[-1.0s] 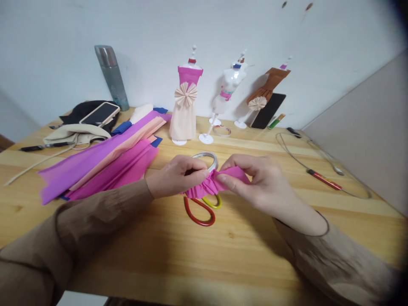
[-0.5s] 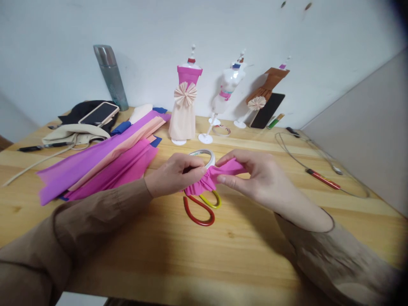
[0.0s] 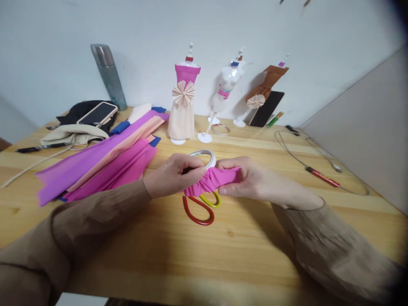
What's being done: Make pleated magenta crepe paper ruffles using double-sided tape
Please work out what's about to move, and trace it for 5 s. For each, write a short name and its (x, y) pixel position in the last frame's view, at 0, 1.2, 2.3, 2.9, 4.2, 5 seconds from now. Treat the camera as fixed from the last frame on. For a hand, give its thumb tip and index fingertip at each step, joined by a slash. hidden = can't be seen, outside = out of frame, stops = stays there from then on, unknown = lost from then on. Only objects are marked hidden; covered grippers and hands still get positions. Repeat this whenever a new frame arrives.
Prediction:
magenta crepe paper strip: (210, 179) (210, 180) (210, 170) (208, 170) (209, 174) (211, 175)
white double-sided tape roll: (203, 162) (201, 163) (192, 157) (194, 158) (196, 163) (196, 163)
right hand: (214, 192)/(220, 188) (212, 175)/(216, 178) (213, 177)/(215, 179) (214, 175)/(213, 176) (207, 173)/(210, 174) (208, 171)/(209, 172)

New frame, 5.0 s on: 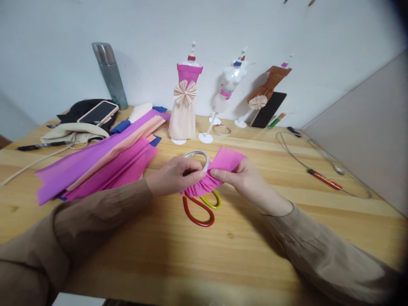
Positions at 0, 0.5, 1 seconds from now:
right hand: (209, 172)/(210, 173) (210, 168)/(211, 170) (210, 167)/(219, 172)

